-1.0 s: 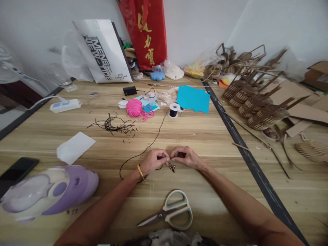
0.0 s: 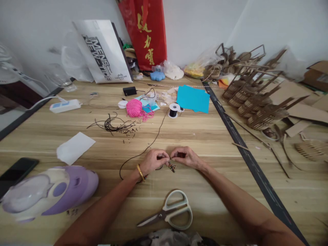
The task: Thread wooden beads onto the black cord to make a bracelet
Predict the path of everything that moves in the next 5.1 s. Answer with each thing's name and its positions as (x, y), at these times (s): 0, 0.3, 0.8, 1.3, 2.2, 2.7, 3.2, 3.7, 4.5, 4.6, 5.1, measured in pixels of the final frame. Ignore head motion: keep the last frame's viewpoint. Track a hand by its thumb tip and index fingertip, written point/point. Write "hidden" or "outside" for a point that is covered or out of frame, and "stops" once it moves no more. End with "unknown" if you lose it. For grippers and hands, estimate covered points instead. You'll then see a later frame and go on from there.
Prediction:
left hand: (170, 160)/(169, 162) (169, 161)/(170, 161) (170, 160)/(169, 161) (170, 161)/(169, 162) (170, 160)/(170, 161) (171, 160)/(171, 154) (169, 159)/(169, 158) (159, 163)/(160, 163) (169, 161)/(169, 156) (169, 162)/(169, 158) (171, 160)/(169, 161)

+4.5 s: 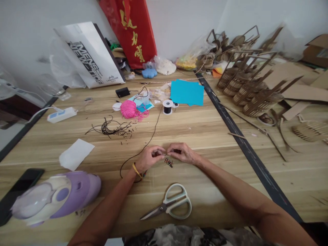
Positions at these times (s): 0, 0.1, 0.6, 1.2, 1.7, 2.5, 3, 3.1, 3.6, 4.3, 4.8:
right hand: (168, 154)/(167, 155) (168, 154)/(168, 155) (168, 155)/(168, 156) (174, 161)/(173, 162) (172, 163)/(172, 164) (170, 157)/(169, 157) (170, 157)/(170, 157) (170, 157)/(170, 156) stops

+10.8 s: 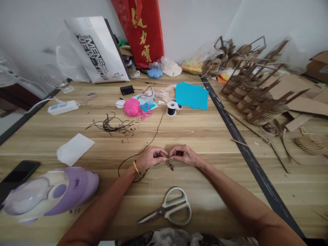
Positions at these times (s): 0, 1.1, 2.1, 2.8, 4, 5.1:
left hand: (167, 160)/(168, 157) (168, 159)/(167, 159) (170, 160)/(168, 159) (164, 163)/(164, 163) (159, 166)/(158, 167) (161, 166)/(161, 167)

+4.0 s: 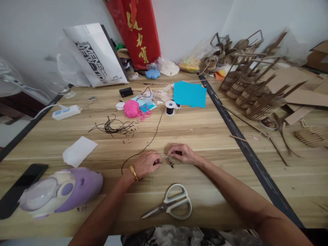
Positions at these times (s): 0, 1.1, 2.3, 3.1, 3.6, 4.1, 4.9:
black cord with threaded beads: (126, 162) (124, 164) (119, 166) (120, 165) (121, 165) (122, 165) (119, 164)
left hand: (160, 164)/(159, 166) (161, 164)/(162, 165) (162, 164)/(160, 167) (161, 162)/(161, 163) (161, 163)/(162, 164) (152, 162)/(155, 158) (160, 162)/(158, 164)
right hand: (169, 155)/(169, 157) (168, 157)/(166, 158) (164, 163)/(161, 165) (163, 161)/(162, 160) (163, 158)/(163, 160) (165, 158)/(164, 158) (156, 162)/(152, 159)

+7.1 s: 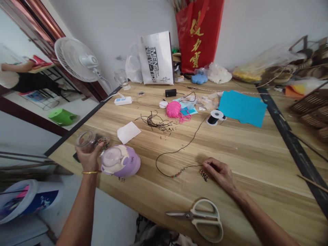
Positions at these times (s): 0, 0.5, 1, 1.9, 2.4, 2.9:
black cord with threaded beads: (159, 156) (161, 155) (168, 153) (164, 154) stops
clear jar of colorful beads: hidden hidden (172, 178) (194, 150) (199, 153) (198, 152)
right hand: (204, 165)/(204, 168) (206, 165)/(205, 168) (207, 169)/(206, 170) (229, 164)/(218, 163) (225, 146)/(210, 142) (223, 144)/(210, 144)

